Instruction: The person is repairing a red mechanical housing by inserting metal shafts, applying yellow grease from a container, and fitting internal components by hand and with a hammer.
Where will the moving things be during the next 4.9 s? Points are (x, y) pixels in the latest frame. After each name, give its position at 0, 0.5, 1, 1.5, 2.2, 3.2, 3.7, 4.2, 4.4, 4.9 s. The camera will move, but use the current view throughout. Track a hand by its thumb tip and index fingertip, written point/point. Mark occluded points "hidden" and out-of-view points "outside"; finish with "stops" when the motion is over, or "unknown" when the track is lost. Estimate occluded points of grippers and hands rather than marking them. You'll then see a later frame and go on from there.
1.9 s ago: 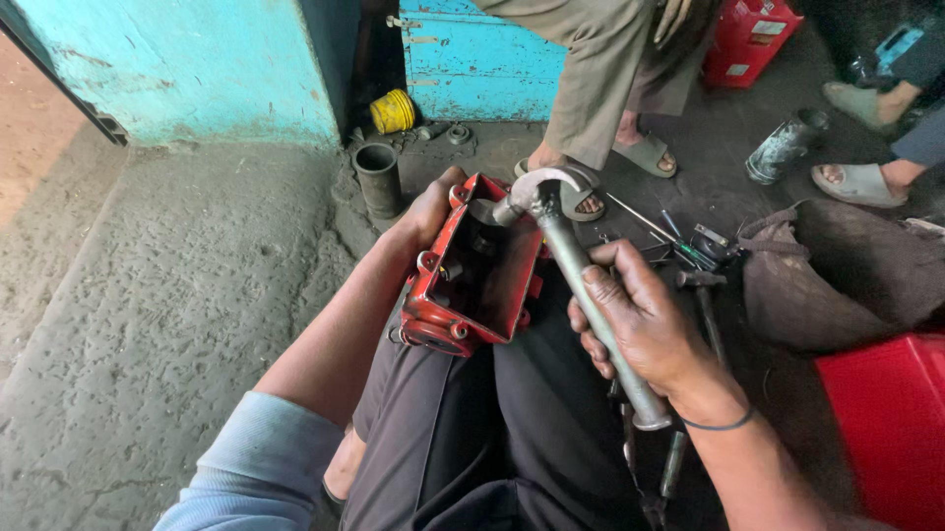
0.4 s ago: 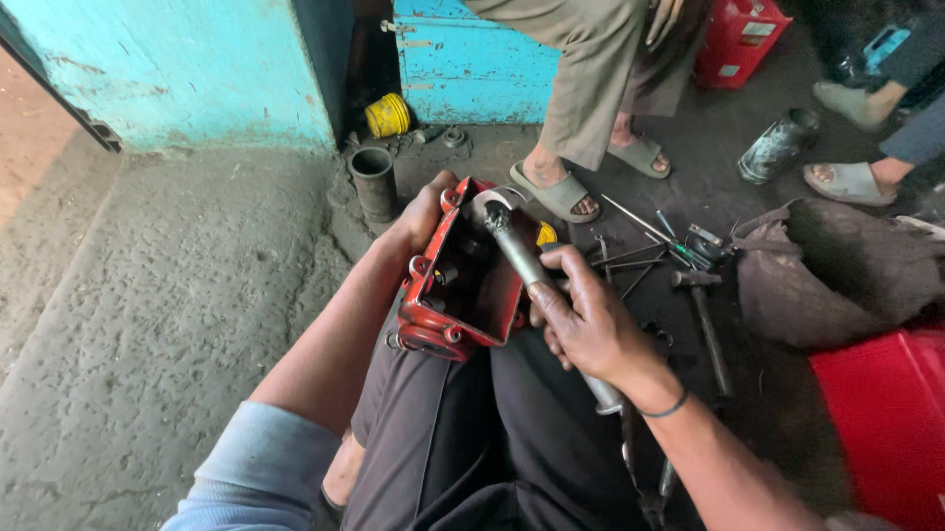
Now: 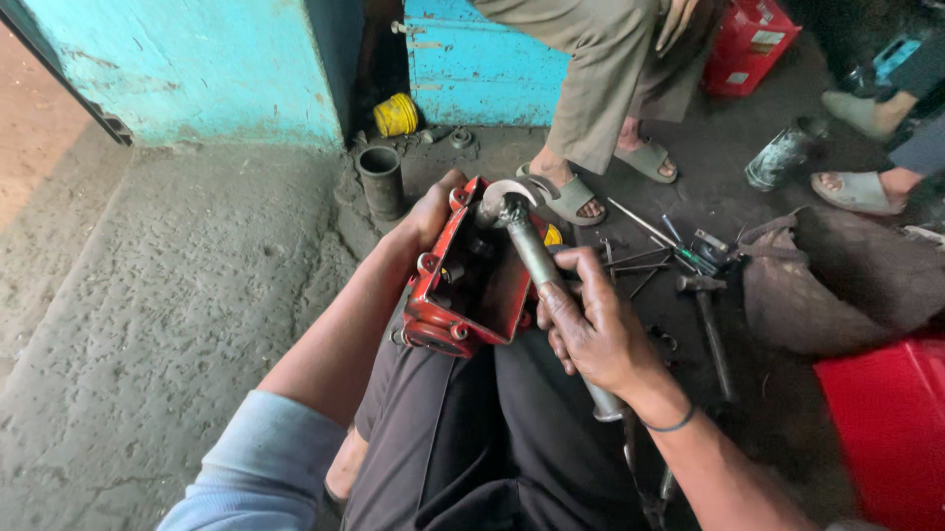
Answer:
red metal pump housing: (468, 271) (465, 269) (466, 272) (466, 272) (461, 272) (555, 306) (536, 303) (502, 302) (485, 299) (471, 297)
steel claw hammer: (551, 286) (554, 286) (545, 290) (544, 282) (549, 291) (640, 361) (627, 342) (619, 339) (622, 341) (601, 323)
left hand: (467, 180)/(479, 198) (467, 175)/(477, 193) (463, 182)/(484, 201) (464, 181)/(471, 201) (460, 174)/(475, 197) (593, 422)/(578, 313) (438, 286)/(441, 233) (433, 285)/(437, 256) (428, 284)/(440, 254) (416, 278)/(434, 258)
right hand: (543, 291)/(548, 278) (547, 290)/(553, 271) (537, 292)/(541, 276) (539, 287)/(541, 265) (543, 293)/(543, 276) (611, 340)/(604, 312) (616, 326)/(598, 329) (610, 329)/(607, 301) (613, 346)/(598, 298) (604, 386)/(614, 326)

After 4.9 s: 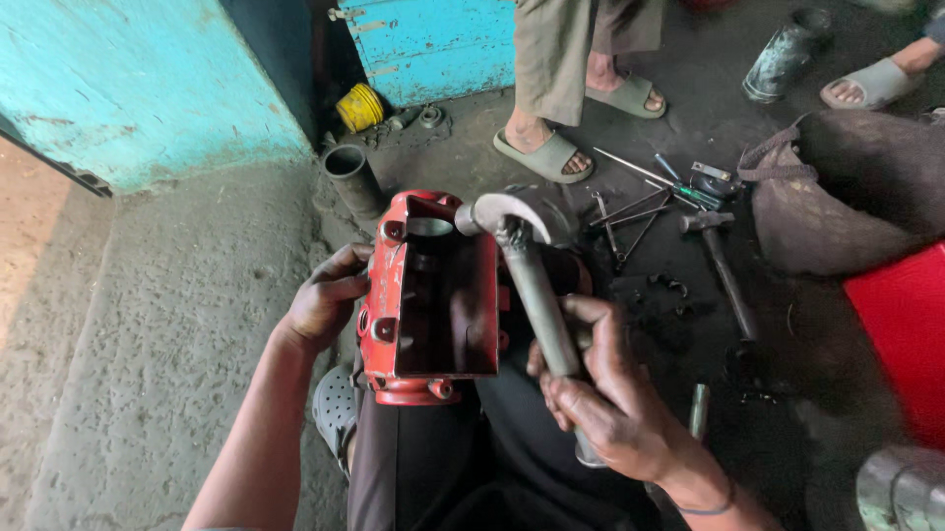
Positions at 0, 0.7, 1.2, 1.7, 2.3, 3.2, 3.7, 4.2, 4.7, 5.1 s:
steel claw hammer: (543, 313) (493, 305) (483, 307) (463, 336) (470, 338) (485, 325) (474, 328) (496, 332) (514, 346) (508, 347)
left hand: (367, 290)/(384, 266) (362, 230)/(389, 243) (364, 228)/(389, 238) (363, 229)/(388, 239) (367, 233)/(388, 247) (360, 231)/(384, 249) (369, 232)/(379, 264) (345, 253)/(345, 258) (367, 311)/(358, 290) (361, 306)/(355, 293)
right hand: (554, 380)/(559, 314) (525, 360)/(515, 301) (507, 367)/(497, 306) (479, 395)/(471, 334) (479, 396)/(476, 336) (510, 391)/(500, 320) (488, 387)/(479, 324) (517, 380)/(505, 320) (519, 407)/(529, 331) (507, 407)/(517, 322)

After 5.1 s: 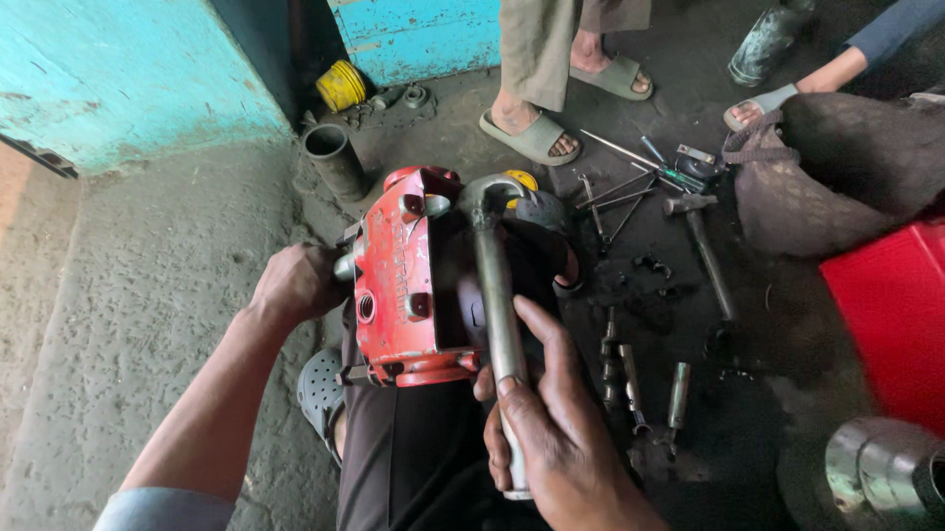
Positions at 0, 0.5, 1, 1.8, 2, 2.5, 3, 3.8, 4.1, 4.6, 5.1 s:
red metal pump housing: (421, 280) (425, 281) (423, 273) (408, 276) (405, 280) (399, 288) (397, 283) (392, 285) (389, 284) (395, 290) (398, 287)
steel claw hammer: (501, 324) (510, 321) (648, 308) hidden hidden hidden hidden hidden hidden hidden hidden
left hand: (348, 289)/(342, 276) (354, 289)/(344, 275) (351, 265)/(347, 228) (377, 227)/(407, 181) (372, 229)/(418, 189) (379, 220)/(402, 178) (385, 209)/(403, 174) (381, 194)/(399, 176) (378, 191)/(399, 177) (380, 215)/(390, 185) (360, 229)/(386, 182)
right hand: (500, 384)/(510, 299) (519, 361)/(506, 293) (641, 362)/(639, 351) (599, 312)/(603, 304) (494, 257)/(496, 236) (414, 252)/(424, 251) (413, 242)/(415, 238) (406, 257)/(409, 255) (399, 256)/(405, 252) (413, 249)/(414, 246) (623, 265)/(616, 251)

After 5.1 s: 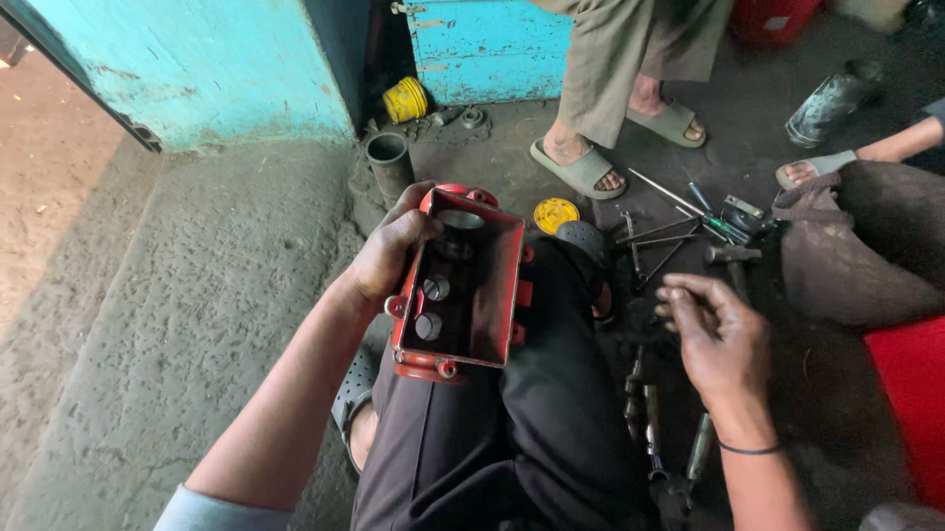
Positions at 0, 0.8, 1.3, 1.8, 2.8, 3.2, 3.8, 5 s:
red metal pump housing: (459, 283) hidden hidden hidden (448, 317) stops
steel plunger with connecting rod: (698, 454) (698, 454) (705, 434) (710, 433) (625, 135) (413, 107) (376, 129) (384, 111)
right hand: (673, 290)/(666, 275) (684, 451)/(678, 454) (690, 468)/(684, 463) (661, 457)/(682, 470) (660, 197)/(633, 202) (470, 185)/(480, 152) (489, 226)/(494, 222) (504, 250)/(492, 238)

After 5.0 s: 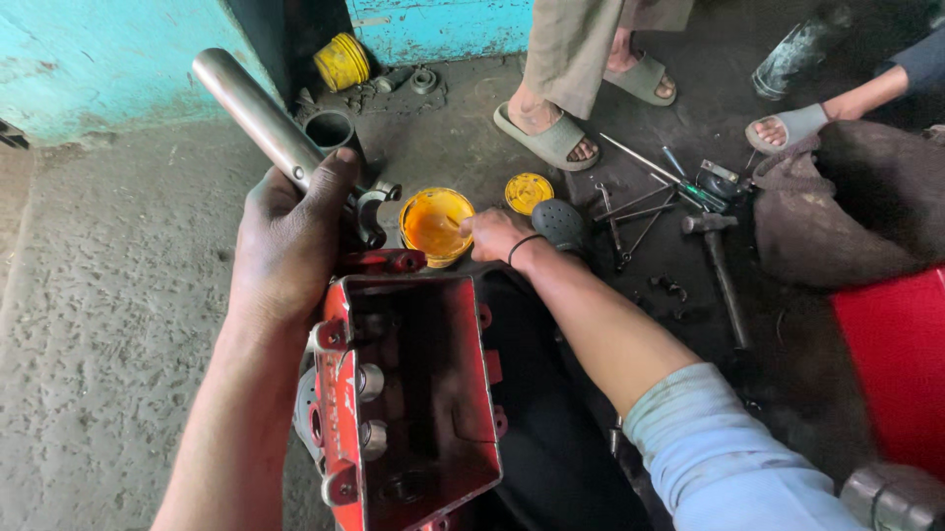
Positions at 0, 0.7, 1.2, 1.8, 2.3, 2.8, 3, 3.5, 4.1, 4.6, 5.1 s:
steel plunger with connecting rod: (288, 145) (292, 147) (296, 147) (385, 88) (567, 266) (574, 281) (578, 270) (564, 297) (551, 216) (601, 242) (619, 248)
left hand: (344, 155)/(348, 179) (345, 152)/(350, 179) (348, 150)/(352, 181) (410, 141)/(409, 138) (485, 272)/(511, 238) (495, 285)/(496, 234) (494, 255)/(497, 207) (478, 267)/(494, 229) (460, 184)/(476, 151) (535, 203)/(547, 177) (551, 229)/(569, 164)
right hand: (477, 249)/(462, 235) (457, 253)/(458, 230) (461, 253)/(466, 234) (529, 190)/(516, 192) (724, 381)/(830, 343) (646, 354)/(686, 309) (644, 349)/(655, 283) (626, 367)/(668, 320) (663, 245)/(626, 246) (702, 259)/(650, 276) (738, 278)/(683, 294)

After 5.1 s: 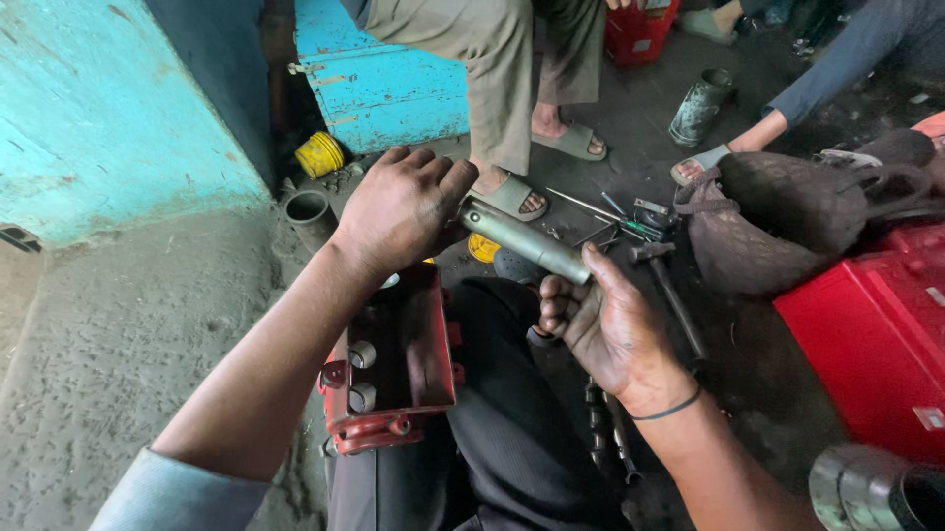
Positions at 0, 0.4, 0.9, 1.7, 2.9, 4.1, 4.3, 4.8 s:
steel plunger with connecting rod: (511, 235) (520, 240) (531, 225) (526, 244) (377, 224) (425, 217) (445, 225) (444, 254)
left hand: (462, 227)/(464, 179) (475, 241)/(483, 213) (475, 222)/(477, 184) (480, 241)/(479, 208) (329, 237)/(320, 211) (370, 227)/(362, 200) (381, 227)/(378, 208) (394, 245)/(408, 223)
right hand: (596, 247)/(563, 265) (597, 254)/(578, 256) (572, 259)/(593, 223) (556, 277)/(565, 234) (428, 224)/(423, 220) (444, 242)/(436, 242) (514, 208)/(507, 193) (499, 301)/(500, 257)

